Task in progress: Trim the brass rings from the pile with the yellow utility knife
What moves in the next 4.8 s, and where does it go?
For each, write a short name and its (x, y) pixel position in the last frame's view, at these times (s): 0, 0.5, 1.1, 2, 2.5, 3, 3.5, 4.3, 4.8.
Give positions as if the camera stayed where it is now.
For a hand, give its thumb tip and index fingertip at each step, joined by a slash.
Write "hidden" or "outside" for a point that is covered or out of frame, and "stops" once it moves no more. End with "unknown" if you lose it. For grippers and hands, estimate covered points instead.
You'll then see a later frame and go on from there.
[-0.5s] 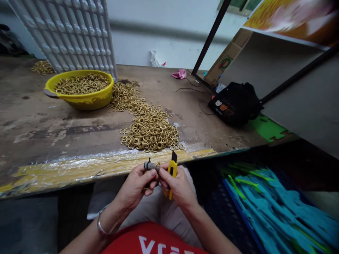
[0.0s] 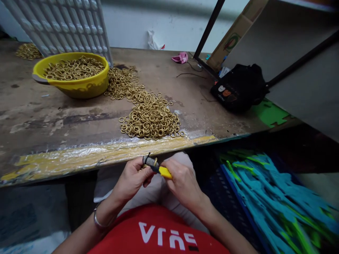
yellow utility knife: (165, 172) (166, 169) (178, 137) (174, 155) (169, 168) (185, 143) (179, 140) (164, 170) (188, 142)
bunch of brass rings: (144, 168) (145, 166) hidden hidden (145, 167) (149, 166) (146, 167) (143, 171) (141, 175)
brass ring: hidden hidden hidden (177, 134) (177, 134) (172, 136) (168, 139) (152, 163) (154, 168)
left hand: (157, 167)/(153, 172) (158, 165)/(155, 171) (156, 152)/(155, 158) (159, 165)/(162, 169) (159, 165)/(155, 171) (162, 168)/(156, 175) (152, 152)/(156, 159) (155, 166)/(154, 171) (156, 170)/(151, 177)
right hand: (170, 174)/(161, 172) (171, 167)/(164, 167) (177, 137)/(177, 138) (163, 155)/(163, 162) (172, 166)/(167, 167) (185, 143)/(183, 144) (171, 140)/(174, 145) (170, 169)/(163, 168) (188, 144)/(187, 146)

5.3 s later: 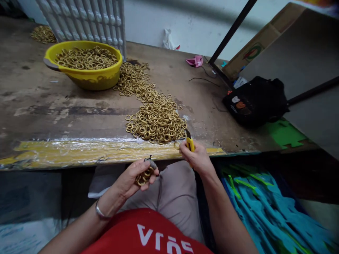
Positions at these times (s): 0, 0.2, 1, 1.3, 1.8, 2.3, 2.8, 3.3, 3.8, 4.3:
yellow utility knife: (190, 145) (178, 156) (169, 170) (164, 180) (178, 153) (178, 160) (184, 155) (191, 155) (191, 151) (185, 155)
bunch of brass rings: (143, 178) (142, 178) (138, 190) (137, 175) (130, 192) hidden hidden hidden hidden hidden
brass ring: (177, 146) (161, 157) (152, 168) (150, 168) (147, 191) hidden hidden hidden hidden hidden
left hand: (151, 161)/(156, 172) (154, 164)/(155, 168) (154, 176)/(155, 176) (152, 175)/(149, 178) (144, 193)/(138, 194) (130, 177)/(126, 184) (137, 158)/(135, 150) (166, 145)/(160, 132) (167, 142)/(165, 127) (143, 140)/(143, 135)
right hand: (180, 144)/(182, 150) (166, 155)/(167, 158) (158, 167)/(157, 172) (166, 180)/(158, 178) (181, 158)/(178, 158) (165, 159)/(165, 163) (178, 152)/(174, 154) (185, 153)/(181, 155) (186, 146)/(181, 145) (179, 152)/(173, 152)

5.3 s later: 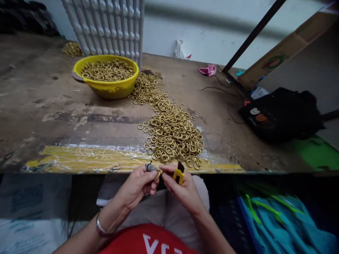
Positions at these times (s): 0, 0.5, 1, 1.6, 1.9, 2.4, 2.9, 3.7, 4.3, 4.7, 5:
yellow utility knife: (179, 176) (177, 183) (174, 184) (175, 183) (181, 189) (170, 195) (171, 166) (174, 157) (170, 179) (166, 182) (187, 162)
brass ring: (158, 174) (160, 185) (162, 185) (164, 186) (165, 186) (162, 186) (151, 183) hidden hidden hidden hidden
brass ring: hidden hidden hidden hidden hidden hidden hidden (159, 164) (154, 172) (153, 178) (153, 183)
left hand: (160, 171)/(159, 176) (161, 191)/(162, 191) (166, 195)/(165, 198) (167, 194)/(164, 197) (166, 193)/(163, 198) (160, 190)/(157, 197) (154, 189)/(149, 193) (155, 173)/(156, 171) (156, 176)/(156, 178) (156, 179)/(154, 182) (151, 185)/(149, 189)
right hand: (164, 175)/(160, 169) (162, 185)/(160, 182) (160, 186)/(163, 191) (163, 180)/(166, 190) (174, 187)/(169, 188) (174, 190)/(168, 191) (179, 167)/(170, 161) (161, 158)/(167, 166) (164, 178)/(166, 185) (171, 185)/(166, 184) (185, 168)/(183, 171)

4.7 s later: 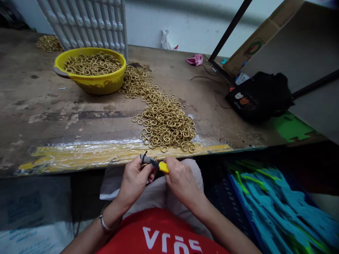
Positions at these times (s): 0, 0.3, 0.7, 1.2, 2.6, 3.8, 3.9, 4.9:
yellow utility knife: (164, 167) (181, 147) (170, 161) (169, 169) (165, 151) (161, 171) (170, 154) (169, 147)
bunch of brass rings: hidden hidden hidden hidden (143, 175) (139, 188) (139, 189) (139, 169)
brass ring: (164, 149) (164, 149) (152, 163) (156, 168) (150, 173) hidden hidden hidden
brass ring: hidden hidden hidden hidden hidden (151, 165) (154, 183) hidden
left hand: (155, 163)/(153, 167) (150, 169)/(149, 173) (152, 168)/(150, 169) (155, 168)/(154, 171) (144, 162)/(151, 169) (150, 179)/(149, 184) (151, 188)/(148, 193) (147, 156)/(148, 158)
right hand: (169, 168)/(164, 168) (180, 152)/(178, 155) (154, 162)/(154, 167) (159, 169)/(156, 172) (162, 152)/(163, 156) (171, 164)/(166, 165) (176, 158)/(172, 160) (155, 149)/(156, 152)

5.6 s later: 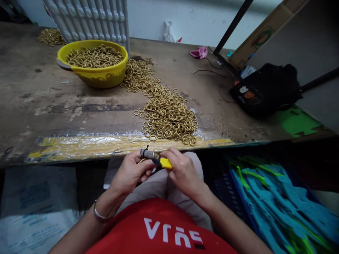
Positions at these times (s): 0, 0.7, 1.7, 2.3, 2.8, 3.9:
yellow utility knife: (166, 163) (179, 143) (170, 158) (167, 163) (163, 167) (162, 142)
bunch of brass rings: (142, 162) (138, 170) hidden hidden (139, 166) (132, 167)
brass ring: (154, 155) (153, 167) hidden hidden hidden hidden
left hand: (157, 160)/(153, 162) (153, 170)/(150, 170) (152, 163)/(150, 165) (152, 165)/(155, 169) (154, 163)/(151, 165) (141, 152)/(144, 155)
right hand: (169, 162)/(159, 159) (176, 146)/(175, 151) (156, 163)/(153, 158) (155, 163)/(156, 168) (168, 167)/(160, 165) (150, 144)/(151, 149)

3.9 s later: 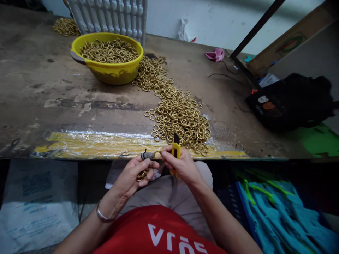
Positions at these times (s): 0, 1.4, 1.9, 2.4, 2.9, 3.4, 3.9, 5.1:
yellow utility knife: (176, 151) (155, 140) (169, 155) (165, 171) (166, 147) (160, 138) (167, 165) (148, 128)
bunch of brass rings: (141, 175) hidden (138, 176) (138, 178) (137, 180) (133, 175) (137, 188) hidden
brass ring: (157, 155) (146, 167) hidden hidden hidden hidden hidden hidden
brass ring: hidden hidden (151, 157) (154, 169) (151, 176) hidden hidden hidden
brass ring: hidden hidden hidden hidden hidden (147, 143) (150, 162) hidden
left hand: (153, 160)/(155, 162) (147, 169)/(146, 168) (150, 162)/(152, 161) (156, 170)/(153, 174) (151, 181)/(145, 187) (141, 159)/(142, 165) (151, 168)/(151, 172) unknown
right hand: (162, 152)/(163, 156) (160, 142)/(159, 141) (155, 156)/(158, 157) (164, 172)/(160, 175) (169, 149)/(167, 149) (151, 142)/(152, 147) (155, 166)/(157, 173) (150, 129)/(150, 133)

